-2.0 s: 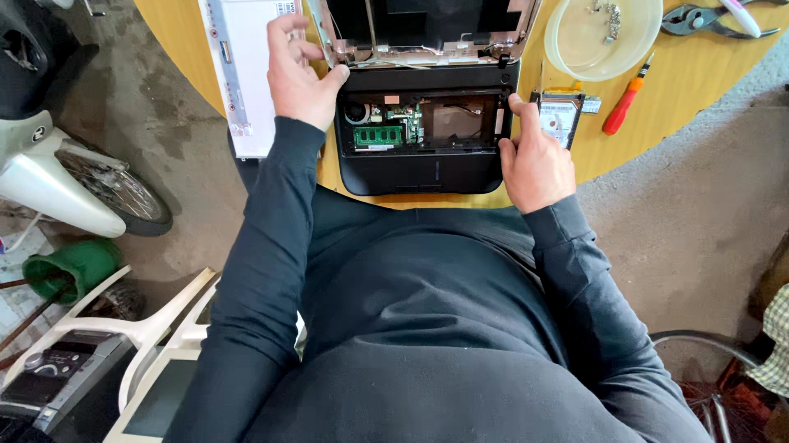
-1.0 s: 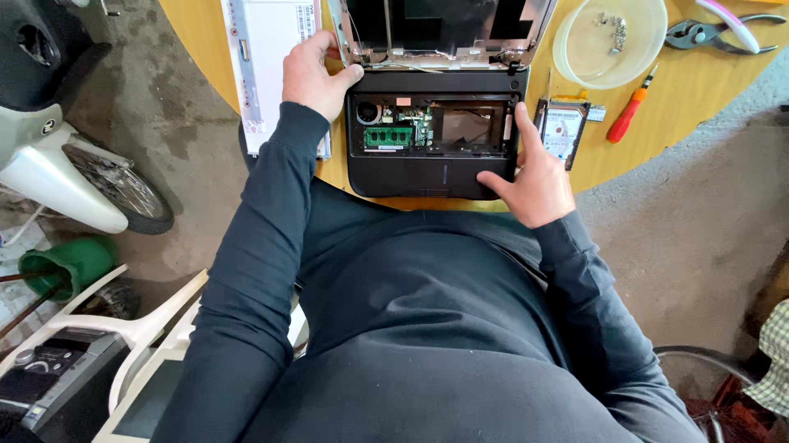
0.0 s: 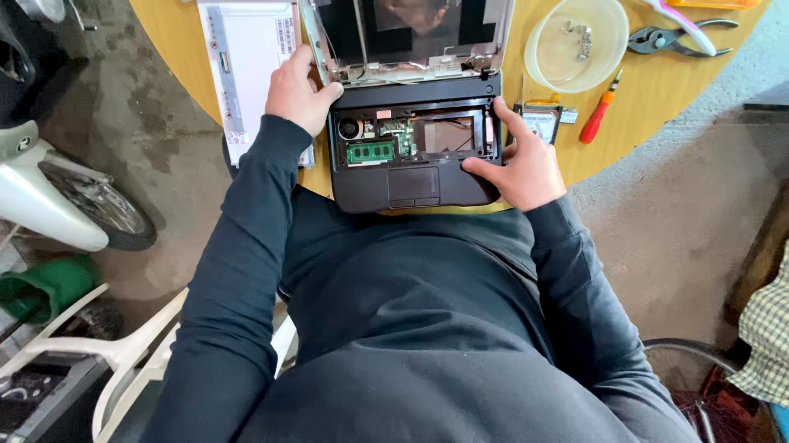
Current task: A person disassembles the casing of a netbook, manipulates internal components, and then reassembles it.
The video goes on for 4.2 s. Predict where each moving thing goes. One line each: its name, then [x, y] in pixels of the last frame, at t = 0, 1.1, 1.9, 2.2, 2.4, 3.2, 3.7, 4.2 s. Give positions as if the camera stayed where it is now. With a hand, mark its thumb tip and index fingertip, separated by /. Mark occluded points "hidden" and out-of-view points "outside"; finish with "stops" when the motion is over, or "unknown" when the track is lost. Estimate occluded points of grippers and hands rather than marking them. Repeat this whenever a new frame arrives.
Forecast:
partly disassembled black netbook: [414, 111] [409, 146] [411, 147] [410, 143] [409, 141] [414, 142] [416, 143] [416, 149]
left hand: [339, 83]/[312, 79] [336, 128]/[331, 91] [340, 132]/[336, 98] [337, 129]/[330, 93] [338, 126]/[332, 91] [339, 143]/[328, 122] [332, 138]/[329, 125] [329, 144]/[326, 133]
right hand: [467, 160]/[497, 97] [490, 184]/[488, 157] [452, 2]/outside [505, 115]/[528, 102] [493, 187]/[499, 156] [500, 180]/[494, 143] stops

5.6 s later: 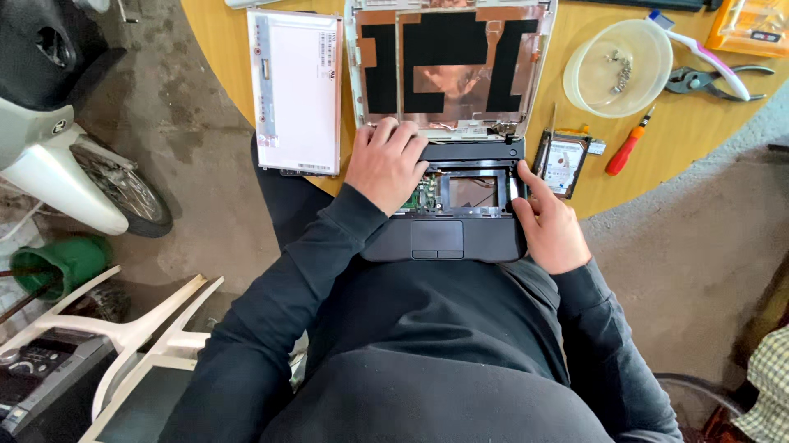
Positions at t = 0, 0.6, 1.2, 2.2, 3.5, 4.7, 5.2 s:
left hand: [427, 162]/[423, 140] [416, 159]/[410, 135] [397, 160]/[398, 121] [400, 154]/[392, 143] [404, 156]/[395, 133] [399, 110]/[404, 113] [415, 107]/[425, 109]

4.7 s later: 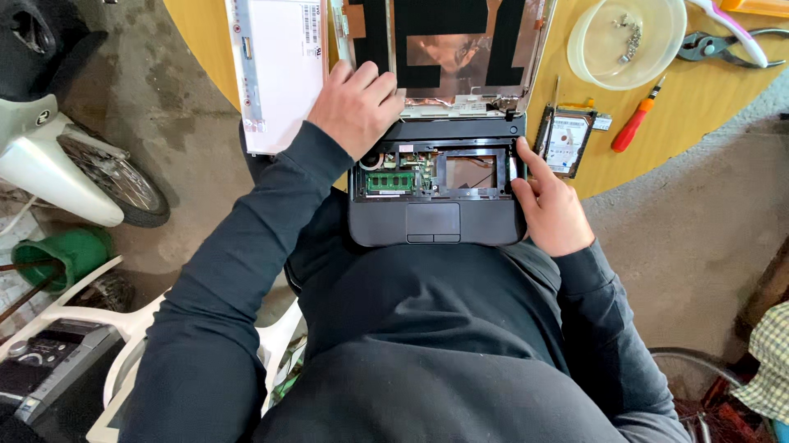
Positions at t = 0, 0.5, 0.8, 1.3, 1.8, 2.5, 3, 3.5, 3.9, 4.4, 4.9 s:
left hand: [390, 88]/[395, 92] [407, 84]/[417, 86] [423, 84]/[414, 104] [431, 118]/[423, 115] [433, 106]/[434, 106] [431, 62]/[429, 74] [355, 87]/[359, 89] [352, 133]/[343, 115] [356, 109]/[346, 82] [361, 99]/[350, 98] [362, 104]/[349, 103]
right hand: [521, 183]/[519, 139] [520, 182]/[519, 138] [518, 182]/[521, 136] [515, 183]/[533, 135] [519, 195]/[524, 173] [515, 193]/[517, 176] [516, 182]/[519, 170] [525, 179]/[531, 144] [518, 177]/[525, 140] [524, 174]/[527, 137] [520, 176]/[530, 134]

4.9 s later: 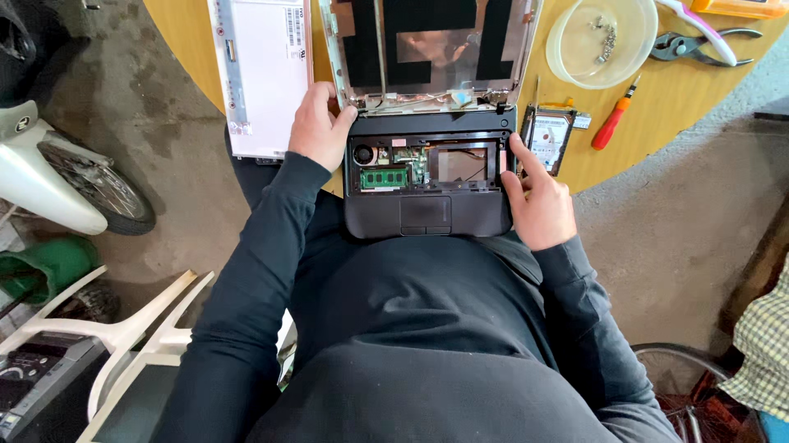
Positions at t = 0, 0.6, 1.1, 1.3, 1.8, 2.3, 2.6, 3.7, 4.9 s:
partly disassembled black netbook: [429, 130] [426, 139] [422, 143] [420, 146] [418, 146] [418, 143] [420, 142] [426, 145] [424, 135]
left hand: [350, 108]/[337, 106] [348, 124]/[335, 115] [349, 123]/[343, 113] [347, 123]/[345, 114] [345, 122]/[343, 110] [337, 147]/[335, 131] [349, 143]/[338, 124] [366, 142]/[336, 97] [397, 128]/[320, 86]
right hand: [507, 176]/[516, 135] [502, 182]/[508, 140] [493, 215]/[521, 142] [485, 213]/[509, 142] [477, 213]/[505, 139] [474, 208]/[501, 139] [478, 199]/[501, 143] [484, 130]/[497, 103] [452, 135]/[507, 71]

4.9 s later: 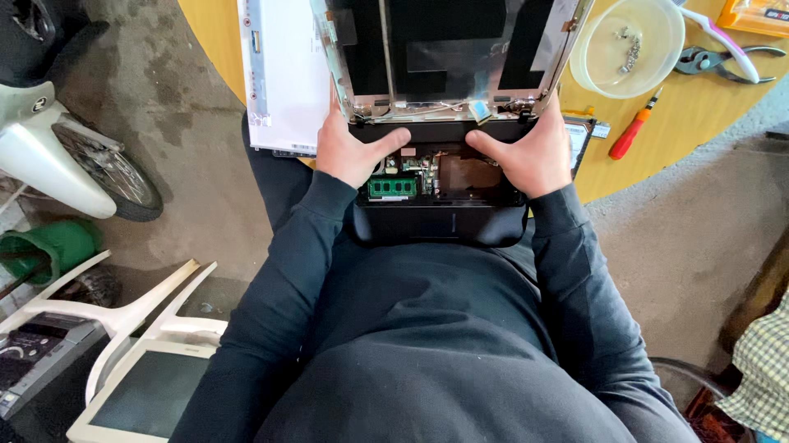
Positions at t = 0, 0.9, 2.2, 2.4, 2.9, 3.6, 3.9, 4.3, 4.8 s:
left hand: [416, 126]/[341, 81] [366, 150]/[343, 112] [359, 145]/[359, 149] [355, 147]/[360, 148] [357, 134]/[359, 138] [347, 132]/[357, 130] [347, 133]/[358, 131] [362, 159]/[368, 145] [358, 206]/[359, 194]
right hand: [470, 137]/[530, 76] [463, 142]/[535, 92] [465, 141]/[518, 115] [470, 140]/[527, 106] [474, 138]/[519, 121] [525, 168]/[513, 165] [527, 179]/[517, 174] [493, 214]/[495, 188] [496, 209]/[495, 193]

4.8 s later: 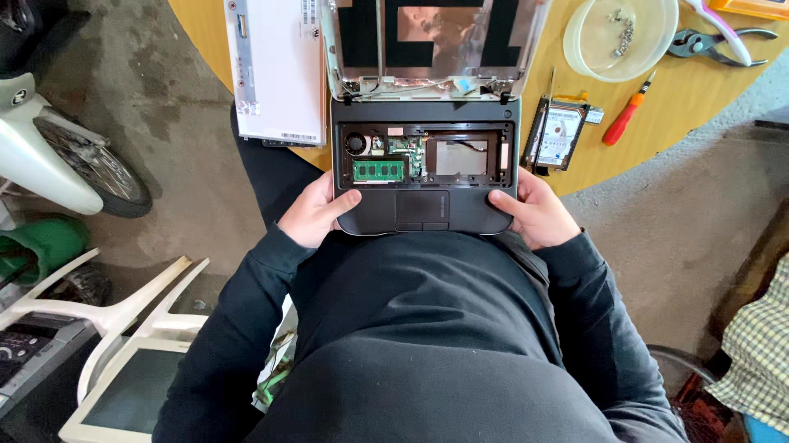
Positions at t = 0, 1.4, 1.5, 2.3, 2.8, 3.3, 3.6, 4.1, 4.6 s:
partly disassembled black netbook: [427, 121] [431, 103] [431, 104] [419, 98] [413, 99] [432, 103] [422, 104] [405, 105] [403, 101]
left hand: [351, 194]/[353, 182] [376, 168]/[366, 160] [375, 172]/[364, 166] [424, 191]/[425, 184] [443, 195]/[441, 208] [401, 171]/[407, 178] [373, 167]/[373, 164] [407, 196]/[389, 174] [412, 204]/[393, 185]
right hand: [491, 196]/[490, 180] [481, 186]/[479, 186] [479, 187]/[479, 187] [480, 180]/[461, 192] [457, 186]/[456, 230] [498, 172]/[486, 202] [488, 158]/[473, 177] [451, 172]/[442, 163] [444, 173]/[436, 164]

